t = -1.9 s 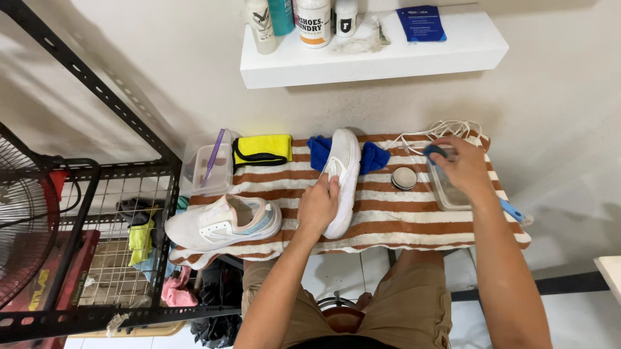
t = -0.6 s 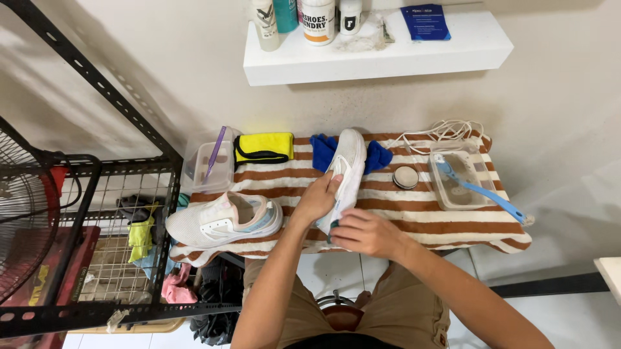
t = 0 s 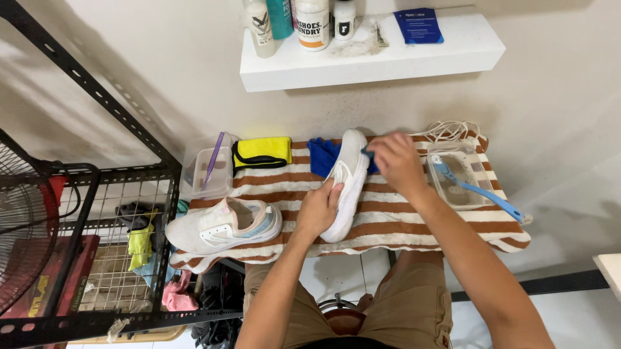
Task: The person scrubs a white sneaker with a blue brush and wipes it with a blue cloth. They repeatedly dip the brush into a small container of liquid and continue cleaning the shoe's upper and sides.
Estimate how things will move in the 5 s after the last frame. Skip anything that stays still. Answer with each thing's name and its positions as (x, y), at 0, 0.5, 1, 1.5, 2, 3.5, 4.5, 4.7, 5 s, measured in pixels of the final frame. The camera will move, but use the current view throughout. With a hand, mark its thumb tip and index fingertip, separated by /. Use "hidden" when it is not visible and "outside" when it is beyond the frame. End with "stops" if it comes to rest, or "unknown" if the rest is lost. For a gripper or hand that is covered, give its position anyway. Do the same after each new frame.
small blue scrubbing sponge: (367, 152) (383, 128) (375, 139) (341, 210) (340, 231) (355, 219) (350, 229) (358, 213) (372, 193)
left hand: (340, 184)/(336, 196) (346, 200)/(337, 206) (342, 205)/(332, 213) (334, 188)/(328, 199) (338, 193)/(335, 199) (347, 192)/(345, 186) (345, 193)/(345, 188) (344, 191)/(344, 186) (338, 189)/(339, 184)
right hand: (372, 149)/(369, 150) (393, 119)/(383, 125) (386, 140)/(379, 150) (347, 216)/(342, 220) (340, 241)/(338, 243) (361, 225)/(356, 225) (355, 235)/(348, 236) (358, 222)/(353, 222) (378, 192)/(370, 193)

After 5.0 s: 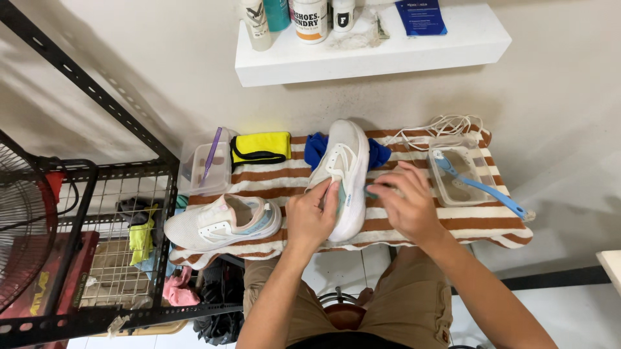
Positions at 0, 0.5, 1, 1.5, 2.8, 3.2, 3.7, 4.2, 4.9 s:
white sneaker: (343, 178) (338, 163) (332, 178) (339, 177) (328, 178) (331, 178) (330, 178) (331, 177) (344, 191)
small blue scrubbing sponge: (371, 191) (445, 160) (405, 167) (401, 170) (403, 171) (399, 171) (398, 175) (405, 167) (349, 219)
left hand: (335, 187)/(337, 181) (317, 188)/(321, 185) (324, 175)/(309, 177) (337, 172)/(322, 172) (321, 173)/(319, 187) (322, 173)/(320, 186) (321, 174)/(318, 186) (324, 182)/(322, 191) (343, 198)/(337, 212)
right hand: (377, 190)/(369, 190) (440, 165)/(445, 157) (406, 169)/(406, 162) (406, 175)/(402, 170) (408, 169)/(406, 172) (401, 170)/(398, 169) (403, 175)/(397, 174) (410, 161)/(404, 158) (359, 225)/(349, 222)

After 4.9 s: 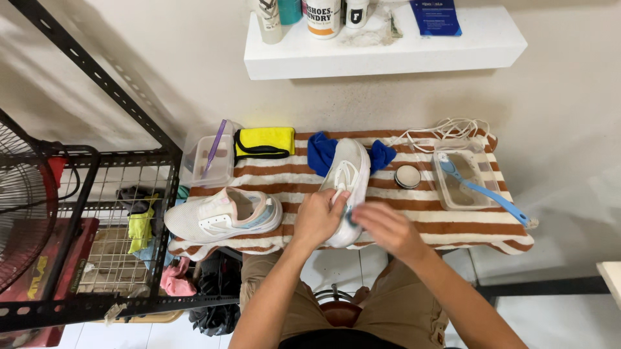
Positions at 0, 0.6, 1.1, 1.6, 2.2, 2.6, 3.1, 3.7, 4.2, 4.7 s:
white sneaker: (347, 189) (357, 190) (359, 177) (363, 172) (364, 169) (364, 170) (361, 168) (354, 167) (349, 171) (354, 178)
small blue scrubbing sponge: (351, 217) (360, 207) (357, 209) (359, 202) (357, 209) (359, 206) (361, 203) (354, 216) stops
left hand: (346, 196)/(339, 210) (354, 199)/(346, 213) (347, 200)/(338, 216) (351, 197)/(341, 214) (348, 191)/(342, 208) (347, 189)/(341, 206) (344, 180)/(339, 198) (340, 171)/(338, 191) stops
right hand: (361, 224)/(351, 221) (368, 212)/(362, 208) (359, 215)/(355, 218) (358, 212)/(354, 213) (364, 208)/(358, 209) (362, 215)/(356, 214) (363, 214)/(356, 213) (355, 226)/(352, 227) (348, 231)/(344, 231) (354, 233)/(352, 234)

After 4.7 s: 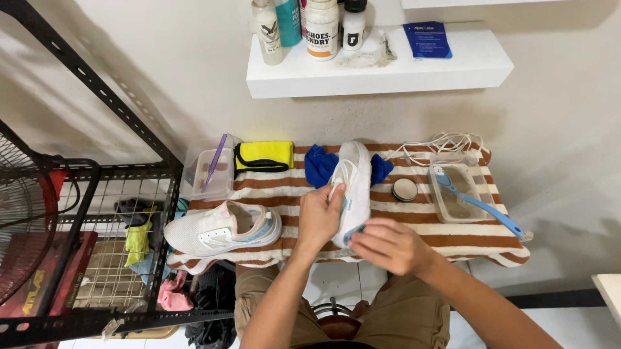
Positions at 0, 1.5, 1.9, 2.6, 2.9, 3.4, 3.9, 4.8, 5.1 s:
small blue scrubbing sponge: (352, 235) (364, 228) (366, 223) (356, 236) (345, 240) (345, 238) (345, 239) (358, 220) (358, 220)
right hand: (354, 247)/(351, 248) (367, 235)/(364, 237) (368, 223)/(365, 226) (358, 239)/(356, 242) (347, 249)/(346, 253) (346, 248)/(346, 247) (346, 250)/(343, 247) (359, 222)/(358, 220) (358, 234)/(354, 233)

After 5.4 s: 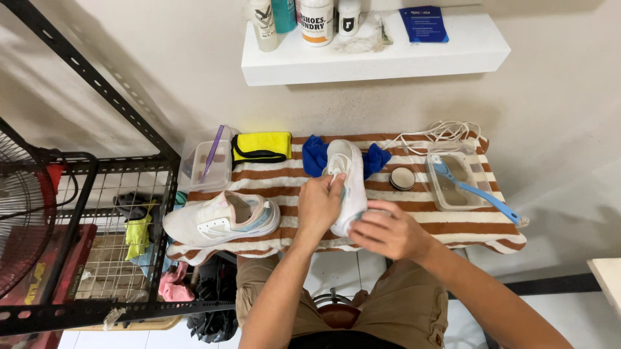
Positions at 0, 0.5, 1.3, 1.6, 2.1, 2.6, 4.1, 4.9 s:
left hand: (342, 177)/(338, 196) (336, 176)/(338, 192) (337, 178)/(339, 192) (335, 177)/(338, 190) (337, 178)/(339, 192) (333, 176)/(335, 193) stops

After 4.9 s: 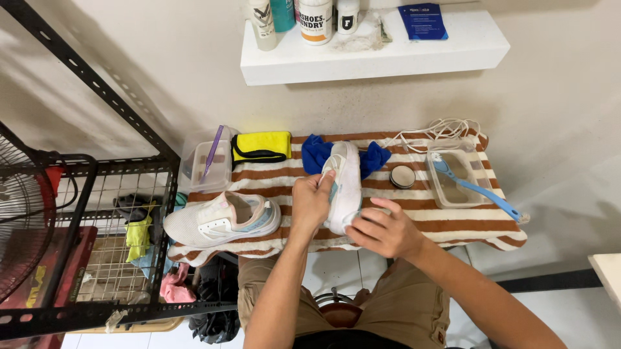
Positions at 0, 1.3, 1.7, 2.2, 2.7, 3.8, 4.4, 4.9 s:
white sneaker: (343, 186) (348, 186) (347, 182) (352, 172) (354, 179) (347, 184) stops
small blue scrubbing sponge: (350, 221) (359, 217) (366, 198) (366, 189) (359, 193) (358, 184) (369, 168) (352, 194)
left hand: (329, 174)/(336, 189) (331, 175)/(336, 192) (337, 176)/(341, 191) (342, 180)/(343, 195) (343, 186)/(335, 202) (333, 189)/(324, 202) stops
right hand: (350, 230)/(352, 232) (365, 217)/(359, 218) (371, 195)/(367, 195) (363, 195)/(362, 194) (358, 199)/(355, 198) (360, 186)/(357, 186) (373, 167)/(369, 168) (352, 193)/(352, 197)

